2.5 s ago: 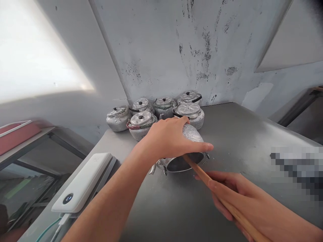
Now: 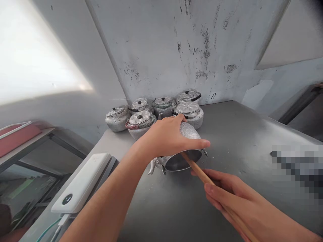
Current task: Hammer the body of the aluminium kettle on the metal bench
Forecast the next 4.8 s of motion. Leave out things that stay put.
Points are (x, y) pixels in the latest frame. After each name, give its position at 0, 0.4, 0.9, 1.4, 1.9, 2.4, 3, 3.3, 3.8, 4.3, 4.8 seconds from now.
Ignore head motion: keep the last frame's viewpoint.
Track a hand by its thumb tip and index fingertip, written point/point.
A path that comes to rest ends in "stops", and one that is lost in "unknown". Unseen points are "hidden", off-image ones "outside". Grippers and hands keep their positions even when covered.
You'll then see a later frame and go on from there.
right hand: (201, 179)/(200, 183) (201, 179)/(204, 197) (200, 187)/(211, 208) (205, 184)/(197, 194) (198, 191)/(209, 210) (210, 205)/(213, 209) (200, 190)/(214, 209) (198, 189)/(213, 211) (192, 190)/(212, 209) (195, 186)/(195, 197) (203, 187)/(192, 199)

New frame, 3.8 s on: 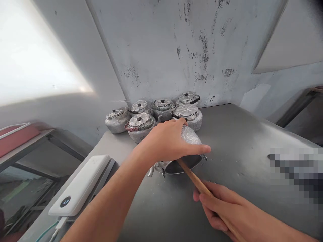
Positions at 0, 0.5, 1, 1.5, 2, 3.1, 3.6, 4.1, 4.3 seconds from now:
right hand: (192, 192)/(211, 211) (195, 187)/(194, 199) (203, 189)/(191, 201) (197, 190)/(198, 200) (204, 181)/(194, 196) (204, 178)/(193, 194) (203, 176)/(192, 195) (205, 175)/(193, 190) (206, 182)/(194, 190)

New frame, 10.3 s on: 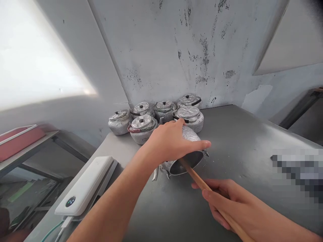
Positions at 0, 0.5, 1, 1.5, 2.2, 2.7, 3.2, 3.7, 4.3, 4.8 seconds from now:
right hand: (198, 183)/(197, 196) (199, 187)/(195, 196) (199, 185)/(195, 192) (202, 179)/(200, 189) (200, 188)/(196, 191) (200, 191)/(201, 198) (195, 186)/(204, 198) (200, 182)/(203, 200) (199, 181)/(207, 203) (201, 181)/(210, 202)

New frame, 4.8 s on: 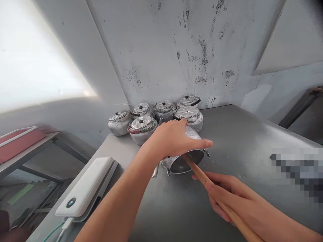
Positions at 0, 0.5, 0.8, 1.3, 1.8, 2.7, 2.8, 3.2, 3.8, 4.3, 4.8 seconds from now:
right hand: (201, 181)/(209, 202) (198, 183)/(212, 209) (196, 184)/(211, 209) (197, 187)/(212, 209) (203, 179)/(211, 202) (201, 178)/(202, 188) (201, 179)/(202, 188) (203, 178)/(202, 185) (200, 179)/(204, 198) (203, 173)/(204, 188) (205, 179)/(203, 189)

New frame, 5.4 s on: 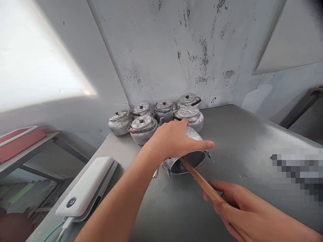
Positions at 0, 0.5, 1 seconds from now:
right hand: (205, 203)/(206, 208) (208, 204)/(207, 210) (207, 196)/(202, 206)

